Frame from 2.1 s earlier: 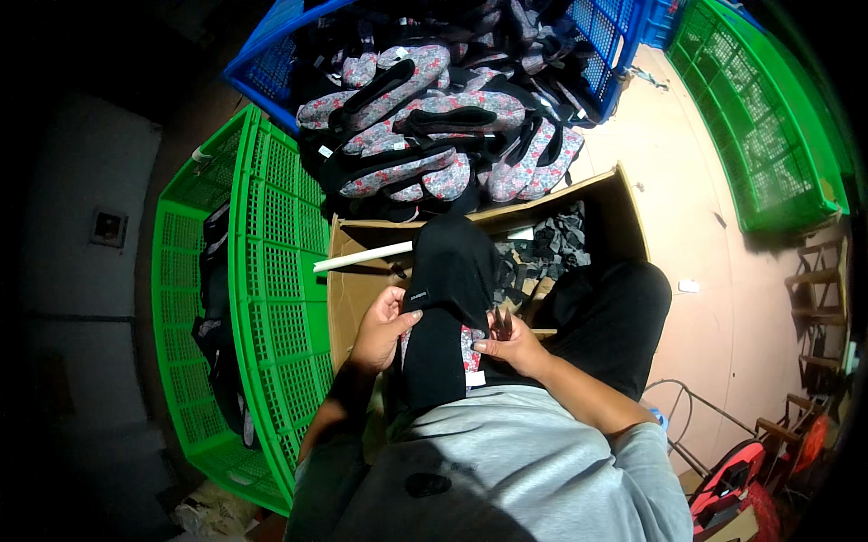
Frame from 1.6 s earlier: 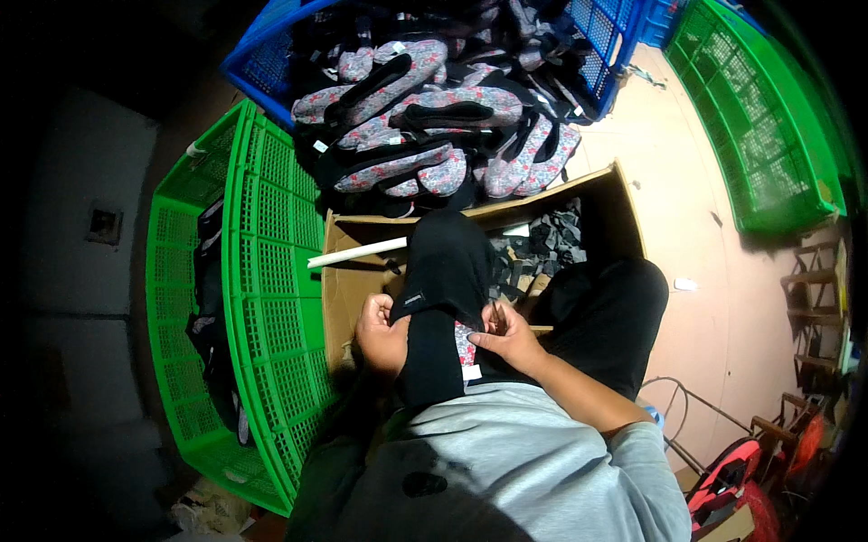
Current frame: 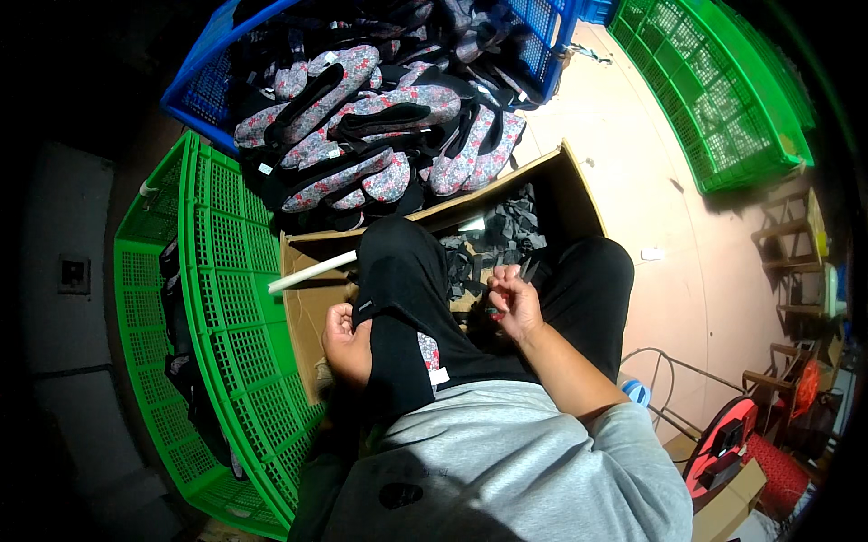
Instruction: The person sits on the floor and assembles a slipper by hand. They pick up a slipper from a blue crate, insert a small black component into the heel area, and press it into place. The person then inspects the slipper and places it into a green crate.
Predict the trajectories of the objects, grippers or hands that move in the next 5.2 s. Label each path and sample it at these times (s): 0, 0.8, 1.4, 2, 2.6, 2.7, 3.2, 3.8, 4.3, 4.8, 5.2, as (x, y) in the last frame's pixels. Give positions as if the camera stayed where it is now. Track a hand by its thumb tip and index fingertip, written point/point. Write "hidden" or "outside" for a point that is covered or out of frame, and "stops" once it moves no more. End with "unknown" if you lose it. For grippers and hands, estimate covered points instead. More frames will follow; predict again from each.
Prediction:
black slipper with floral lining: (400, 350) (350, 309) (372, 279) (385, 283) (431, 331) (431, 332) (396, 290) (373, 298) (367, 295) (426, 254) (515, 246)
small thread snips: (515, 287) (493, 295) (459, 332) (455, 326) (493, 296) (499, 290) (532, 264) (521, 273) hidden hidden hidden
left hand: (369, 320)/(355, 310) (323, 295)/(315, 289) (345, 274)/(342, 269) (353, 279)/(364, 273) (417, 290)/(426, 296) (418, 290)/(428, 295) (365, 286)/(374, 279) (347, 281)/(362, 255) (336, 283)/(357, 259) (359, 255)/(373, 228) (487, 255)/(491, 244)
right hand: (502, 280)/(515, 285) (467, 311)/(464, 303) (436, 349)/(434, 317) (442, 341)/(437, 314) (441, 307)/(441, 293) (439, 309)/(442, 298) (506, 263)/(503, 267) (501, 279)/(498, 268) (455, 331)/(443, 291) (479, 299)/(480, 250) (556, 264)/(561, 236)

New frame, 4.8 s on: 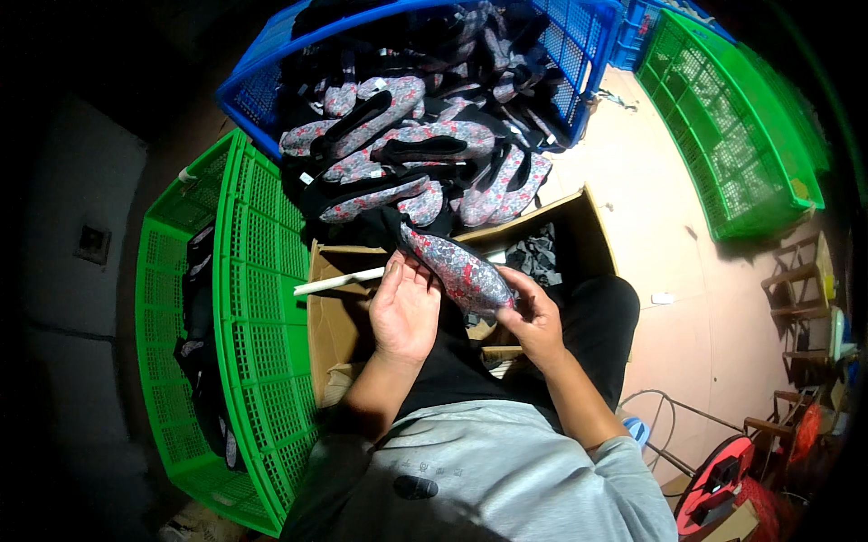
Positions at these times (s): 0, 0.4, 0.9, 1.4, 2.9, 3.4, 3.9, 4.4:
black slipper with floral lining: (454, 271) (533, 273) (488, 342) (455, 349) (452, 307) (443, 318) (436, 305) (432, 302)
small thread snips: hidden hidden hidden hidden (477, 273) (474, 303) stops
left hand: (394, 265)/(410, 243) (508, 278)/(512, 270) (474, 332)/(475, 338) (429, 344)/(419, 345) (446, 338)/(432, 325) (428, 343)/(418, 335) (402, 316)/(401, 312) (442, 327)/(434, 300)
right hand: (497, 316)/(502, 273) (568, 291)/(574, 268) (504, 368)/(518, 353) (456, 371)/(462, 358) (448, 288)/(460, 287) (452, 298)/(461, 300) (445, 308)/(457, 312) (451, 310)/(452, 309)

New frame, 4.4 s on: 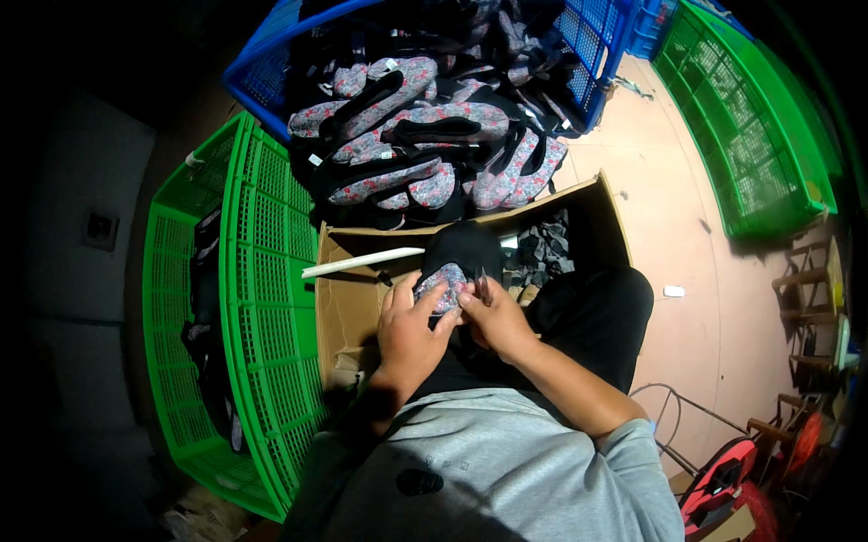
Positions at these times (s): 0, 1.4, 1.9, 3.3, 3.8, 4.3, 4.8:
black slipper with floral lining: (442, 287) (449, 291) (449, 289) (435, 289) (431, 296) (487, 282) hidden
small thread snips: (483, 289) hidden (490, 293) (455, 316) hidden hidden hidden
left hand: (451, 314)/(444, 286) (455, 316)/(448, 291) (456, 315)/(455, 291) (414, 273)/(411, 249) (397, 272)/(394, 254) (434, 365)/(427, 327) (418, 388)/(400, 355)
right hand: (461, 295)/(463, 294) (543, 264)/(544, 258) (480, 300)/(492, 294) (444, 323)/(455, 320) (465, 319)/(465, 298) (494, 303)/(498, 272) unknown

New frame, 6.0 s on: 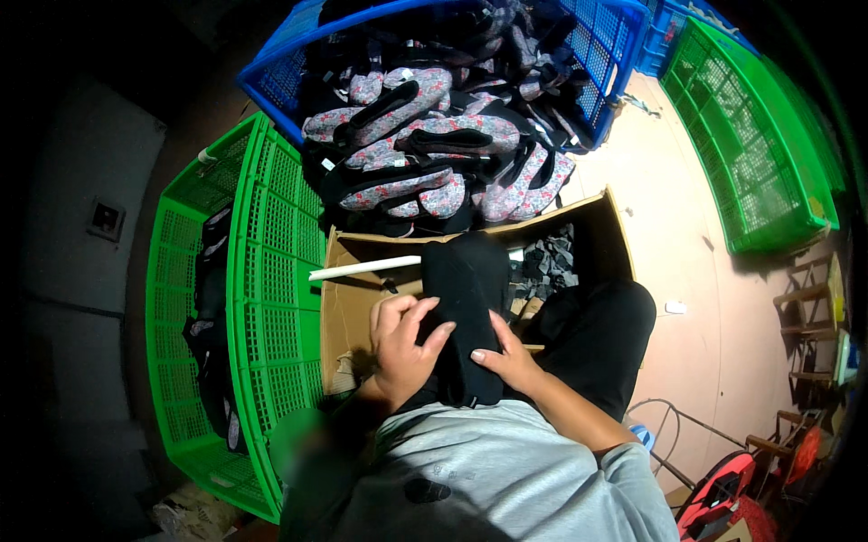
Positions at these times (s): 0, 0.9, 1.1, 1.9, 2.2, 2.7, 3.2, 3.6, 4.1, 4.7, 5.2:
black slipper with floral lining: (461, 322) (464, 342) (461, 339) (450, 326) (450, 324) (458, 294) (490, 323) (491, 330) (409, 311) (405, 321) (391, 340)
small thread snips: hidden hidden hidden hidden hidden hidden (555, 287) (519, 313) (474, 343) (452, 371) (440, 393)
left hand: (446, 326)/(433, 303) (512, 250)/(518, 231) (506, 232)/(507, 218) (442, 264)/(433, 247) (419, 238)/(426, 234) (434, 258)/(433, 241) (469, 273)/(479, 265) (465, 265)/(489, 280) (351, 250)/(391, 241) (362, 276)/(358, 244) (372, 290)/(360, 256)

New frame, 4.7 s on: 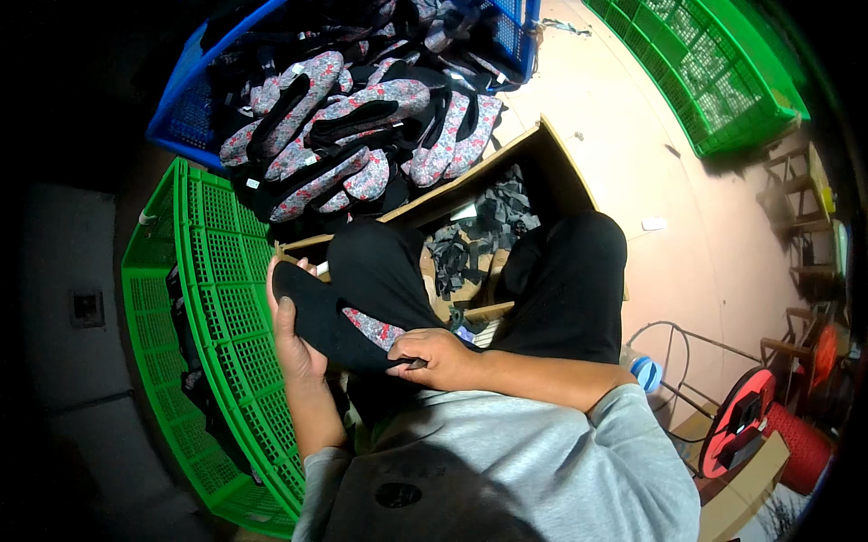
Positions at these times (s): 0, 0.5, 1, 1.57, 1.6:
black slipper with floral lining: (346, 325) (343, 346) (335, 346) (337, 339) (339, 338)
small thread snips: (411, 362) (413, 383) (407, 386) (447, 371) (447, 370)
left hand: (285, 296)/(281, 261) (304, 305)/(289, 271) (290, 313)/(282, 269) (265, 341)/(247, 298) (263, 343)/(251, 300)
right hand: (395, 377)/(396, 361) (406, 409)/(399, 393) (404, 401)/(404, 388) (421, 311)/(410, 328) (422, 312)/(410, 329)

